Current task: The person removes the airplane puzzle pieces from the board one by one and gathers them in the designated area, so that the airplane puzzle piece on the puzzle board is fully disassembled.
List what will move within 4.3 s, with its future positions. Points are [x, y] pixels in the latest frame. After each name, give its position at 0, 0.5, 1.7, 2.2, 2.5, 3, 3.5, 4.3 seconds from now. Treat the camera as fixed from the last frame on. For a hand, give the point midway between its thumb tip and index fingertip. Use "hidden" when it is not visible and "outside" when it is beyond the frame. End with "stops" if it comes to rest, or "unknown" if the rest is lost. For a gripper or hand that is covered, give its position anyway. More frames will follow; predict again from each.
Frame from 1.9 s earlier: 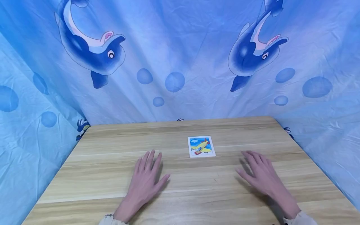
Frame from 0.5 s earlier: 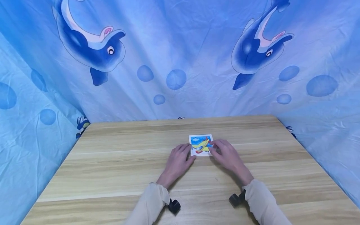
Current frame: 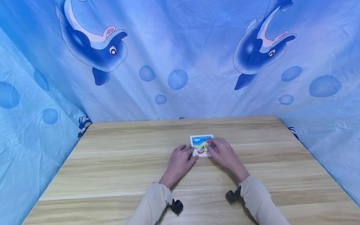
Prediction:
right hand: [204, 146] [198, 144] [191, 141] [190, 140] stops

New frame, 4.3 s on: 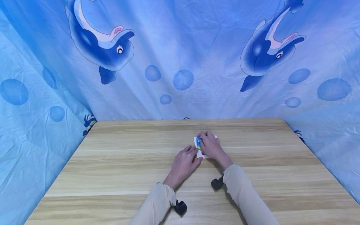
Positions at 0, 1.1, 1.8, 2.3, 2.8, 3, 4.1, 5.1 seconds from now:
blue puzzle piece with white cloud: [199, 141] [200, 140] [206, 138] [218, 139] [229, 141] [233, 143] [240, 146] [240, 146]
right hand: [196, 139] [196, 140] [202, 138] [216, 138] [227, 141] [230, 142] [238, 145] [238, 144]

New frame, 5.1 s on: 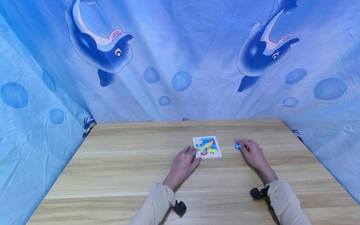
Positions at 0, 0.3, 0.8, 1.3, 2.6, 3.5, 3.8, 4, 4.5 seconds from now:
right hand: [236, 144] [238, 143] [231, 140] [213, 142] [201, 141] [203, 139] stops

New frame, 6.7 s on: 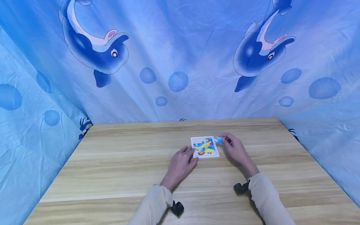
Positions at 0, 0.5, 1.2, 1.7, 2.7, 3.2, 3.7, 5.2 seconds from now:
blue sky puzzle piece with pale tab: [219, 140] [231, 141] [243, 144] [246, 145] stops
right hand: [219, 140] [232, 141] [245, 143] [248, 143] [249, 144] [248, 145] [249, 144] [225, 138]

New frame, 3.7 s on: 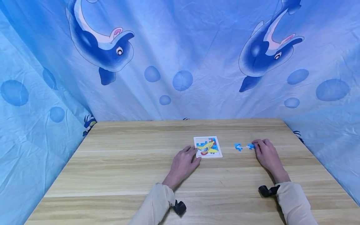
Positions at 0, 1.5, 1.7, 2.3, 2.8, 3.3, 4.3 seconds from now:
right hand: [253, 145] [229, 138] [224, 139] [213, 140] [210, 141] stops

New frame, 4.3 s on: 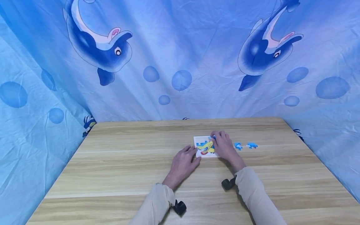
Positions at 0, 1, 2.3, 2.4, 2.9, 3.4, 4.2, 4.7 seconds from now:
puzzle piece with red airplane tail: [213, 139] [213, 139] [213, 138] [213, 138] [217, 137] [227, 138] [243, 140] [252, 141]
right hand: [209, 138] [210, 137] [210, 138] [210, 138] [215, 136] [225, 137] [242, 139] [252, 140]

